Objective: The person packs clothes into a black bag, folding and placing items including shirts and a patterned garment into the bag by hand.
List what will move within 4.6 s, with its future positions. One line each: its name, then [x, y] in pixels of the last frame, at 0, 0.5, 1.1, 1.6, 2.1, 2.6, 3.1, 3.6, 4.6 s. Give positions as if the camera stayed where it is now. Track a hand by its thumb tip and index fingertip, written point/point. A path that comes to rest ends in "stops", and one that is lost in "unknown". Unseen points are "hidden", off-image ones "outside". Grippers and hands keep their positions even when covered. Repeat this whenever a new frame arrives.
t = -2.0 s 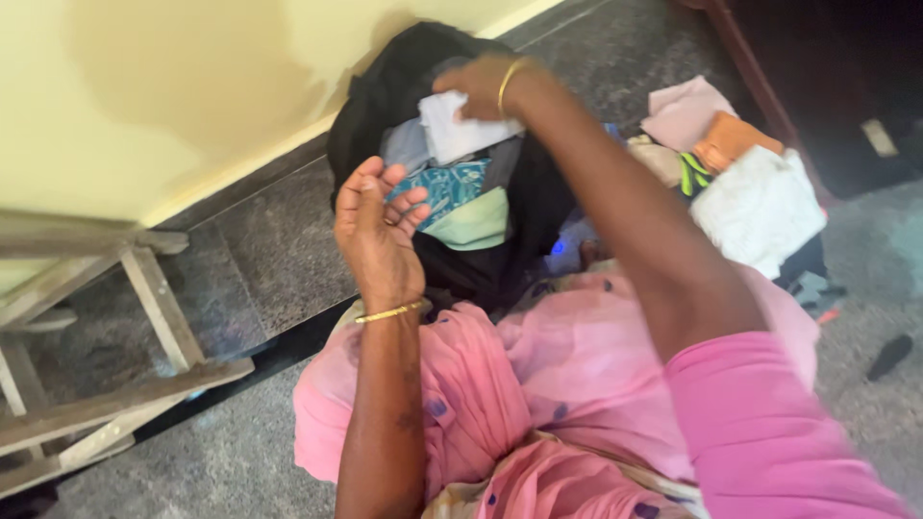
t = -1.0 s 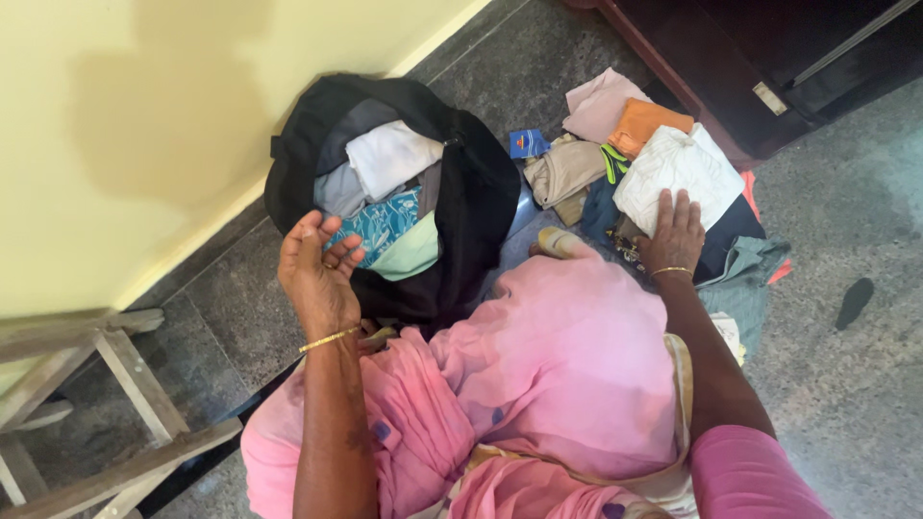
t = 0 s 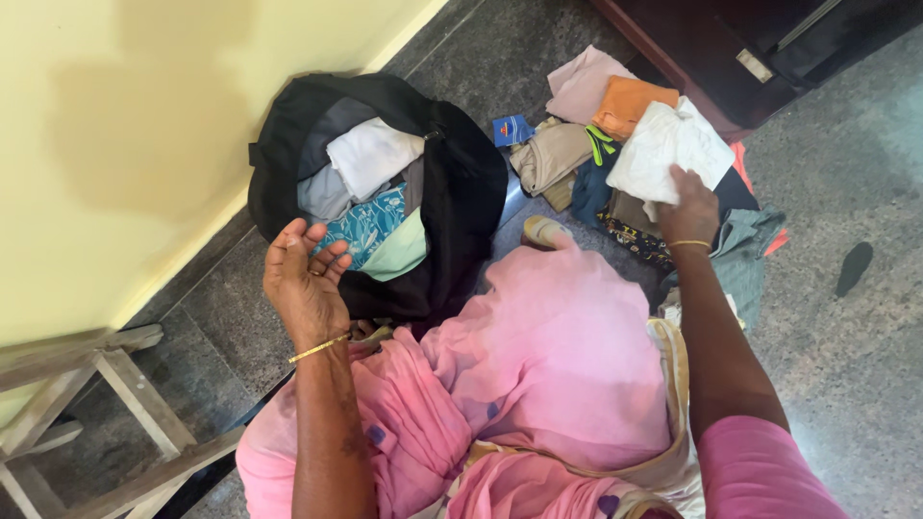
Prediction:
white crumpled garment: [669, 151] [678, 145] [702, 154] [671, 147] [669, 148] [709, 154] [718, 175] [589, 150] [541, 195]
right hand: [667, 198]/[680, 166] [664, 188]/[680, 157] [710, 185]/[726, 174] [639, 201]/[674, 163] [651, 184]/[686, 149] [699, 173]/[725, 156] [716, 203]/[697, 177] [584, 184]/[588, 165] [665, 213]/[680, 194]

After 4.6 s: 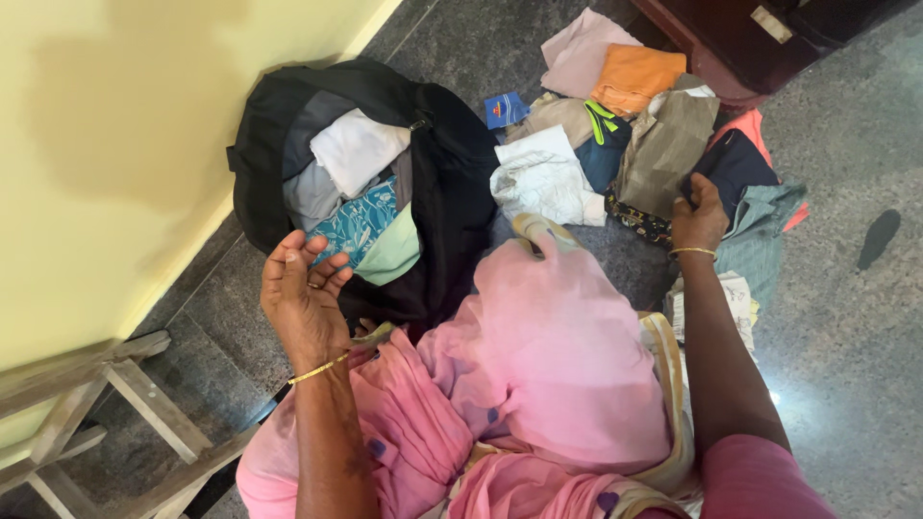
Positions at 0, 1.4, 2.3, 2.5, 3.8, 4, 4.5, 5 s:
black colorful patterned garment: [642, 222] [664, 216] [658, 218] [657, 219] [674, 318] [717, 328] [828, 416] [256, 434]
folded bright blue garment: hidden hidden hidden hidden [673, 225] [712, 201] [682, 202] [682, 202]
left hand: [290, 250]/[299, 237] [299, 248]/[308, 237] [302, 247]/[309, 234] [302, 246]/[310, 235] [296, 249]/[301, 237] [291, 251]/[298, 238] [285, 254]/[292, 240] [253, 270]/[347, 221]
right hand: [679, 198]/[695, 177] [686, 206]/[672, 203] [677, 208]/[665, 211] [676, 197]/[664, 196] [711, 252]/[703, 259] [755, 228]/[743, 234] [874, 188]/[880, 177] [616, 163]/[528, 71]

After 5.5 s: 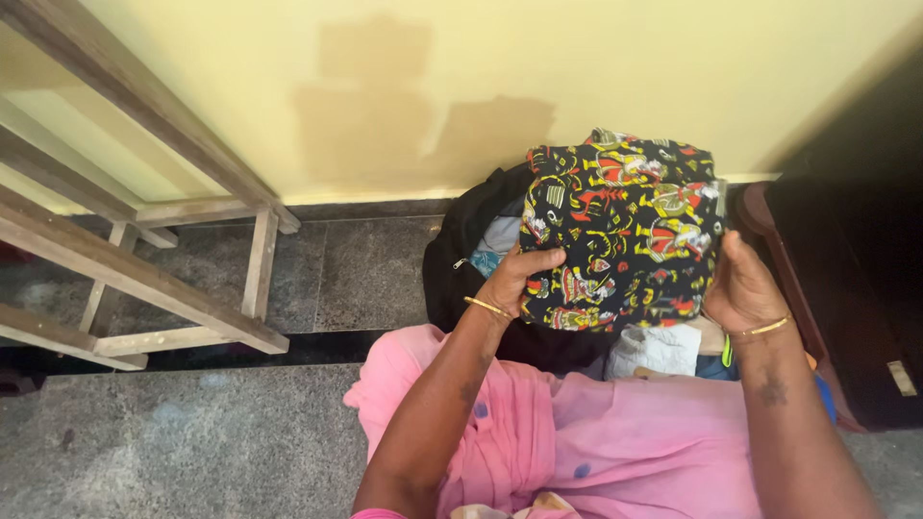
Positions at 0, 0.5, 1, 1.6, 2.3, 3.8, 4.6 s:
black colorful patterned garment: [623, 234] [663, 244] [644, 249] [722, 226] [635, 201] [528, 228] [551, 198]
black zippered bag: [505, 268] [505, 268] [505, 268] [505, 268] [523, 260] [526, 296] [517, 292]
left hand: [563, 258]/[577, 223] [583, 279]/[593, 243] [575, 251]/[578, 225] [550, 227]/[546, 214] [555, 329]/[537, 312] [492, 359]/[488, 362] [491, 343]/[488, 345]
right hand: [723, 236]/[689, 212] [707, 270]/[710, 225] [697, 272]/[696, 230] [735, 245]/[744, 214] [651, 187]/[654, 159] [531, 225]/[532, 198] [557, 186]/[558, 161]

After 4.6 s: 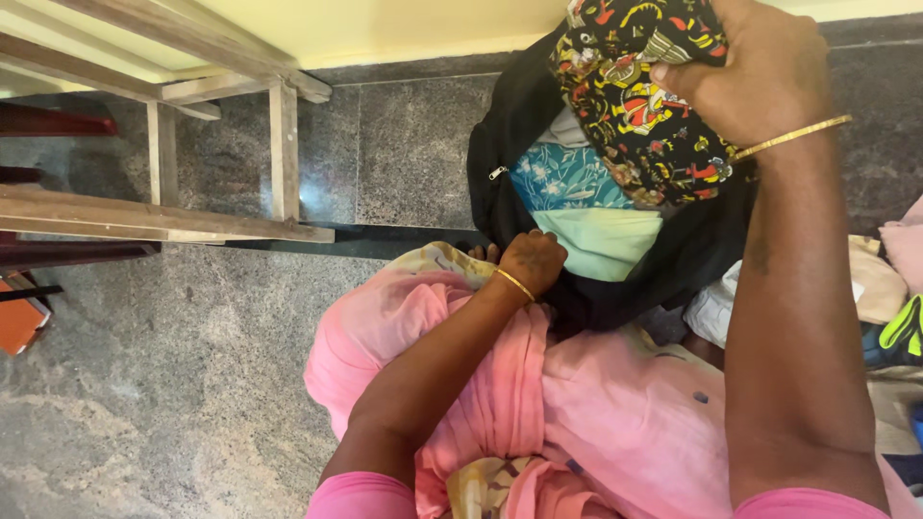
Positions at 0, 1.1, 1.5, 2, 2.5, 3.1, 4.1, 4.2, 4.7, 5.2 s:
black colorful patterned garment: [645, 98] [582, 205] [563, 164] [555, 147] [561, 129] [570, 123] [562, 118] stops
small folded white cloth: [663, 101] [663, 101] [663, 101] [663, 101] [663, 101] [663, 101] [663, 101] [663, 101] [672, 92] [681, 90]
black zippered bag: [617, 170] [616, 153] [611, 129] [604, 123] [602, 135] [618, 127] [610, 147] [608, 152] [614, 144] [618, 143]
left hand: [550, 260]/[548, 260] [574, 257]/[558, 249] [583, 234]/[564, 220] [585, 250]/[571, 229] [572, 244]/[568, 234] [576, 269]/[570, 246] [588, 282]/[582, 285] [587, 282]/[583, 284] [587, 288]/[583, 291] [586, 290]/[583, 295]
right hand: [660, 76]/[677, 18] [580, 177]/[574, 163] [564, 129]/[564, 120] [558, 97]/[577, 85] [545, 142]/[571, 107] [535, 144]/[562, 105] [668, 146]/[720, 120] [665, 146]/[714, 122] [590, 117]/[629, 78] [613, 94]/[630, 59]

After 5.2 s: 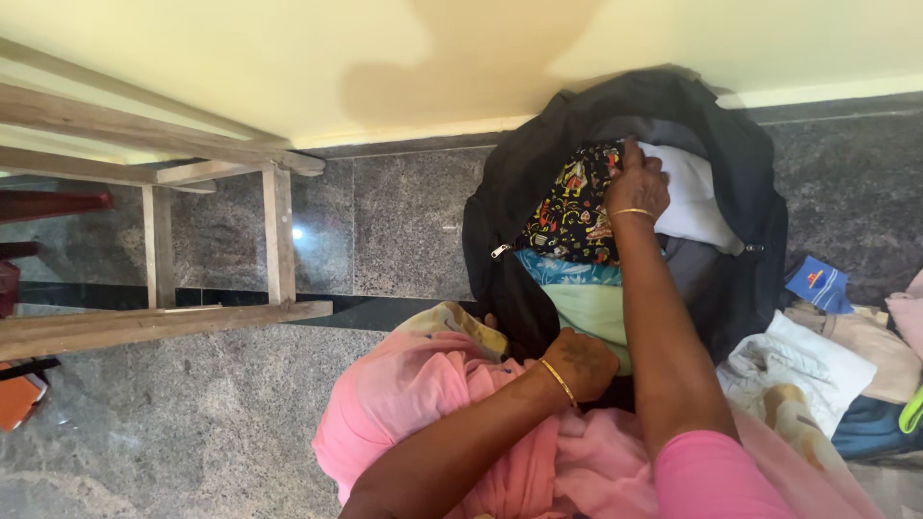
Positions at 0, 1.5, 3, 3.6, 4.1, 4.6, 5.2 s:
small folded white cloth: [687, 196] [649, 225] [649, 225] [658, 188] [671, 176] [663, 181] [699, 194]
black zippered bag: [625, 234] [623, 237] [614, 218] [614, 219] [613, 214] [602, 210] [620, 201]
left hand: [597, 371]/[594, 374] [600, 349]/[602, 350] [600, 336]/[600, 340] [602, 334]/[604, 333] [601, 335]/[604, 330] [609, 343]/[614, 328] [651, 374]/[660, 346]
right hand: [614, 171]/[630, 139] [643, 90]/[628, 121] [663, 217]/[669, 217] [653, 223]/[700, 187] [655, 215]/[691, 189] [615, 203]/[641, 165] outside

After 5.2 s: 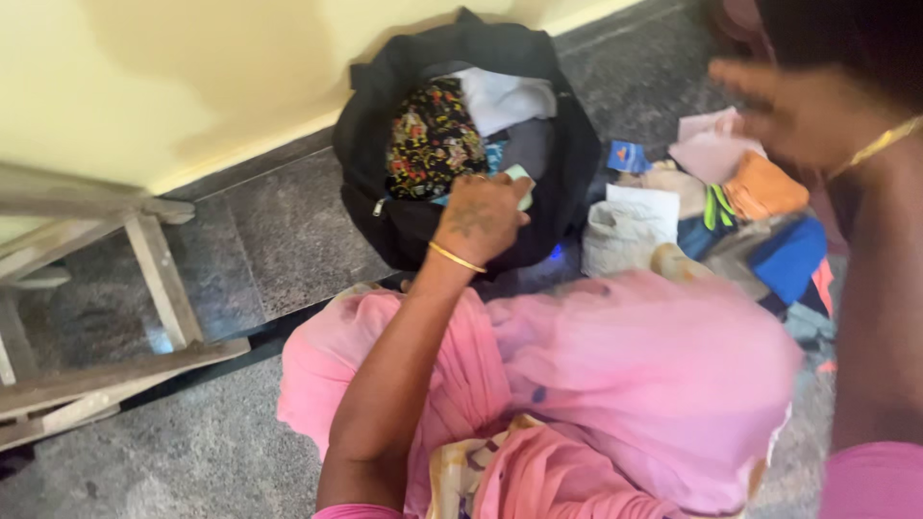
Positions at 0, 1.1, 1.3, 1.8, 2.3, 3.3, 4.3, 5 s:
white crumpled garment: [629, 235] [629, 235] [630, 222] [632, 220] [638, 222] [394, 149] [561, 146] [509, 181]
left hand: [525, 222]/[521, 197] [526, 219]/[535, 177] [525, 220]/[534, 177] [524, 221]/[531, 181] [521, 222]/[527, 181] [387, 136]/[446, 88] [495, 154]/[524, 128] [465, 145]/[500, 121]
right hand: [734, 132]/[724, 73] [632, 254]/[670, 226] [619, 260]/[666, 225] [614, 260]/[661, 240] [620, 255]/[648, 248] [490, 239]/[455, 184] [646, 74]/[628, 34] [576, 159]/[561, 119]

